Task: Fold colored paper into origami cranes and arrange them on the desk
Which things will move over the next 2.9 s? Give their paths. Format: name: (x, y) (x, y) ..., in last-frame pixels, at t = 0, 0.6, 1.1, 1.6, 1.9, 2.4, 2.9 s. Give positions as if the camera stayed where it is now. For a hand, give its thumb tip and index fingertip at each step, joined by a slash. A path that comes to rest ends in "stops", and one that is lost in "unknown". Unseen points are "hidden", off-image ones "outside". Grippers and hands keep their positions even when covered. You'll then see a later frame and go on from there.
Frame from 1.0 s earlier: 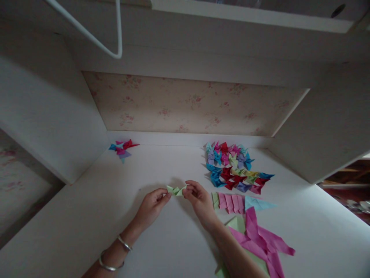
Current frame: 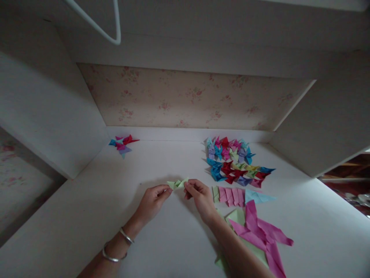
small light green origami piece: (176, 185) (178, 183) (180, 187) (193, 175) (245, 162) (279, 188) (274, 186)
right hand: (186, 182)/(184, 187) (190, 179)/(186, 183) (189, 180)/(186, 186) (204, 171)/(199, 174) (255, 161)/(250, 164) (286, 185)/(283, 188) (279, 182)/(276, 182)

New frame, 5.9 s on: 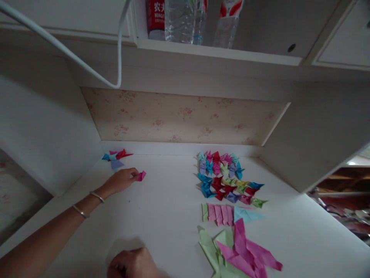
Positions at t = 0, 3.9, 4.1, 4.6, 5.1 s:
small magenta origami piece: (140, 176) (261, 196) stops
left hand: (140, 176)/(138, 178) (149, 203)/(139, 213) (148, 204)/(138, 212) (146, 199)/(138, 208) unknown
right hand: (110, 273)/outside (143, 236)/(140, 247) (146, 174)/(144, 179) (117, 171)/(116, 170) (118, 162)/(115, 162)

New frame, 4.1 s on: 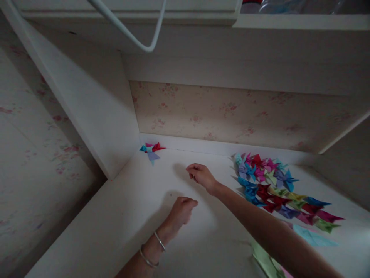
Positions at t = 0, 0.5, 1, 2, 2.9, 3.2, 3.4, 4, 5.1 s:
lavender folded paper airplane: (153, 156) (151, 153) (150, 150) (231, 216) (262, 254) (240, 226) (236, 222) (235, 223) (235, 219)
right hand: (192, 171)/(188, 175) (155, 162)/(153, 161) (159, 155)/(156, 154) (241, 211)/(238, 207) (241, 217)/(234, 209) (249, 211)/(237, 207) (245, 213)/(233, 207) (238, 217)/(225, 205) (239, 212)/(238, 197)

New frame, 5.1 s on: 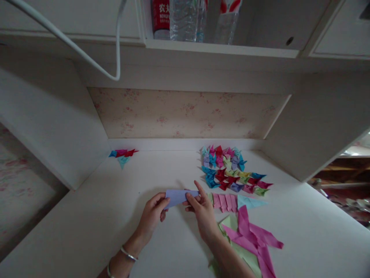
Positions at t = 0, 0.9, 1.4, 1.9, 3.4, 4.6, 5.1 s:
lavender folded paper airplane: (179, 197) (186, 192) stops
left hand: (170, 198)/(171, 199) (174, 200)/(172, 211) stops
right hand: (189, 193)/(195, 183) (186, 194)/(184, 200) (186, 195)/(183, 201) (187, 194)/(181, 202) (189, 192)/(187, 205) stops

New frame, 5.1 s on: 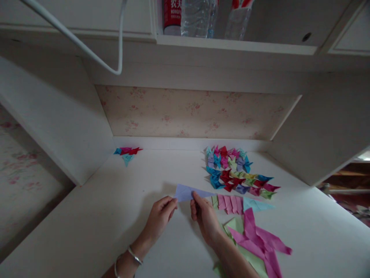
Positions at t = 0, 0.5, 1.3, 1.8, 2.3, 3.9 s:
lavender folded paper airplane: (189, 193) (193, 191) (264, 201) (268, 202) (267, 204) (259, 206)
left hand: (177, 198)/(176, 211) (179, 199)/(181, 209) stops
right hand: (194, 192)/(192, 207) (198, 189)/(198, 198) (273, 201)/(278, 200) (276, 204)/(277, 202) (273, 204)/(274, 204) (252, 206)/(256, 202)

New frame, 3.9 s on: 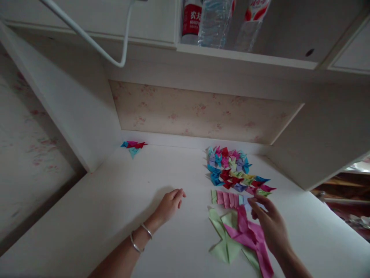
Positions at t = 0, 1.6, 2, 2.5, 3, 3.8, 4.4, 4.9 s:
small light blue origami piece: (134, 151) (140, 152) (156, 155) (193, 180) (189, 182) (179, 181) stops
left hand: (182, 190)/(185, 199) (136, 151)/(137, 153) (150, 156)/(150, 156) (183, 181)/(182, 177) (179, 183)/(179, 184) (171, 178)/(171, 175) stops
right hand: (249, 201)/(252, 198) (147, 213)/(145, 212) (152, 205)/(151, 207) (169, 194)/(165, 191) (165, 195)/(163, 191) (185, 183)/(185, 179) (185, 183)/(182, 183) (187, 183)/(184, 185)

